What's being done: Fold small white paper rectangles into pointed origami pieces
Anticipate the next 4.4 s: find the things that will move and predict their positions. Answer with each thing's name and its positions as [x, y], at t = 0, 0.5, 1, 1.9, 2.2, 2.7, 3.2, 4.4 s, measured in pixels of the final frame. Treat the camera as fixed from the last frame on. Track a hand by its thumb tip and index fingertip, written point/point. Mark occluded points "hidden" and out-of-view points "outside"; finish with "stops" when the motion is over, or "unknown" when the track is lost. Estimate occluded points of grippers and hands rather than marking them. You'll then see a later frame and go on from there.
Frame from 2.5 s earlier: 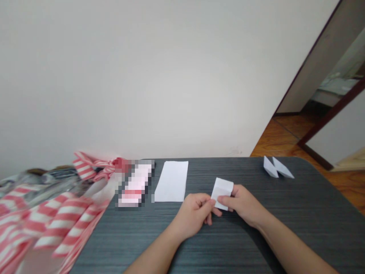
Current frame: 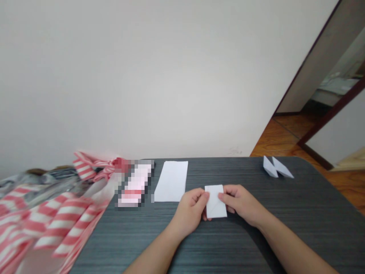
folded white paper: [216, 201] [217, 195] [219, 190] [215, 191] [218, 194] [217, 196] [217, 200] [216, 202]
left hand: [210, 192]/[211, 206] [212, 194]/[213, 206] [213, 196]/[212, 205] [209, 190]/[209, 183] [214, 196]/[215, 199] [211, 193]/[212, 200] [211, 193]/[211, 200] [208, 189]/[211, 197]
right hand: [216, 196]/[223, 204] [220, 191]/[223, 200] [221, 186]/[225, 196] [222, 194]/[218, 193] [221, 190]/[220, 193] [220, 193]/[220, 196] [218, 195]/[214, 196] [218, 200]/[209, 193]

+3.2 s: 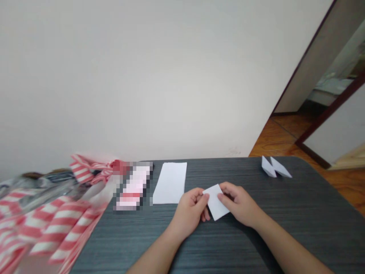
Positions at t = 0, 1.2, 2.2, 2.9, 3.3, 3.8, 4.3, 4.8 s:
folded white paper: [217, 201] [216, 203] [216, 204] [217, 206] [218, 210] [218, 209] [217, 207] [218, 201]
left hand: [210, 193]/[211, 201] [208, 190]/[211, 198] [211, 194]/[212, 199] [211, 194]/[212, 201] [214, 199]/[213, 203] [214, 201]/[215, 205] [212, 197]/[213, 204] [208, 192]/[209, 202]
right hand: [218, 196]/[214, 197] [218, 201]/[209, 194] [218, 197]/[215, 201] [218, 197]/[219, 205] [217, 199]/[218, 208] [217, 200]/[218, 209] [219, 198]/[221, 207] [222, 192]/[224, 201]

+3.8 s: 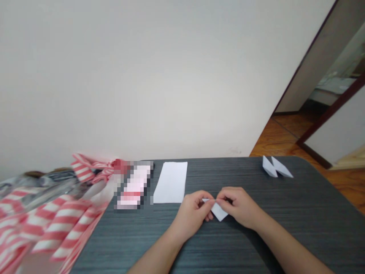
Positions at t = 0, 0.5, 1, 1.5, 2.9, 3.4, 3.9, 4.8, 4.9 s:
folded white paper: [218, 209] [218, 207] [219, 201] [218, 201] [218, 201] [219, 199] [217, 201] [213, 209] [213, 209]
left hand: [215, 201]/[216, 205] [213, 197]/[214, 204] [209, 193]/[210, 202] [207, 192]/[209, 202] [208, 192]/[210, 203] [207, 191]/[211, 192] [208, 192]/[212, 190] [209, 195]/[208, 201] [210, 194]/[209, 201]
right hand: [218, 201]/[219, 209] [219, 198]/[221, 207] [222, 192]/[225, 202] [222, 191]/[225, 200] [222, 191]/[228, 202] [222, 189]/[225, 200] [218, 197]/[211, 199] [219, 199]/[220, 204] [219, 199]/[220, 204]

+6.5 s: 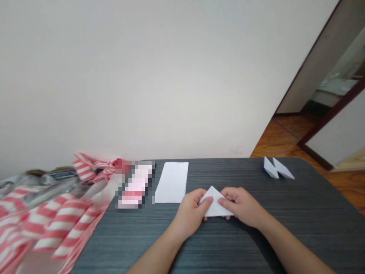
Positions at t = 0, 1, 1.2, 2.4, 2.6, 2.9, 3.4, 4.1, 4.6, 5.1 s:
left hand: [213, 199]/[214, 203] [216, 203]/[213, 207] [217, 202]/[214, 203] [213, 195]/[214, 201] [214, 200]/[213, 202] [214, 202]/[212, 205] [216, 203]/[214, 207] [215, 201]/[219, 198] [216, 201]/[220, 199] [218, 205]/[217, 203]
right hand: [218, 201]/[220, 207] [217, 201]/[220, 207] [219, 198]/[222, 206] [223, 209]/[221, 207] [223, 206]/[222, 209] [222, 200]/[223, 206] [223, 195]/[223, 200] [224, 192]/[223, 191] [221, 197]/[221, 194] [220, 200]/[220, 198]

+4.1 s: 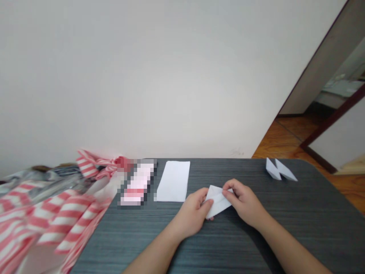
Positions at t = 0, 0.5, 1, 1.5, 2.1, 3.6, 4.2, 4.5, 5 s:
left hand: [216, 201]/[220, 199] [217, 201]/[221, 199] [219, 205]/[218, 204] [217, 204]/[219, 204] [217, 204]/[219, 212] [220, 205]/[222, 213] [217, 202]/[219, 208] [217, 201]/[219, 208] [214, 195]/[214, 206]
right hand: [224, 192]/[224, 192] [221, 197]/[221, 194] [220, 200]/[220, 198] [220, 202]/[224, 208] [220, 202]/[224, 211] [219, 203]/[223, 211] [221, 197]/[225, 207] [221, 196]/[225, 206] [224, 192]/[228, 202]

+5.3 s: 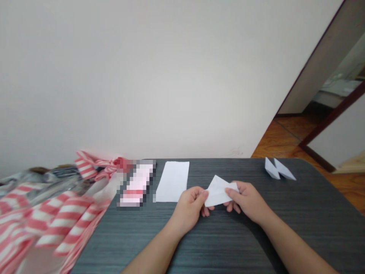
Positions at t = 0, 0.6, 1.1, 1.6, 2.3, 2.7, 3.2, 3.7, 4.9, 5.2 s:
folded white paper: [220, 192] [220, 192] [217, 191] [220, 196] [220, 187] [224, 176] [210, 184] [217, 193] [214, 194] [213, 193]
left hand: [210, 190]/[210, 201] [209, 190]/[209, 199] [212, 192]/[211, 200] [219, 199]/[219, 206] [211, 188]/[211, 194] [205, 182]/[203, 186] [215, 193]/[217, 183] [214, 194]/[213, 192] [212, 190]/[210, 190] [209, 188]/[208, 189]
right hand: [224, 189]/[228, 198] [224, 189]/[227, 199] [222, 191]/[222, 195] [220, 196]/[224, 204] [232, 182]/[233, 195] [237, 176]/[234, 183] [219, 205]/[212, 199] [227, 188]/[224, 187] [227, 196]/[222, 189] [231, 197]/[218, 199]

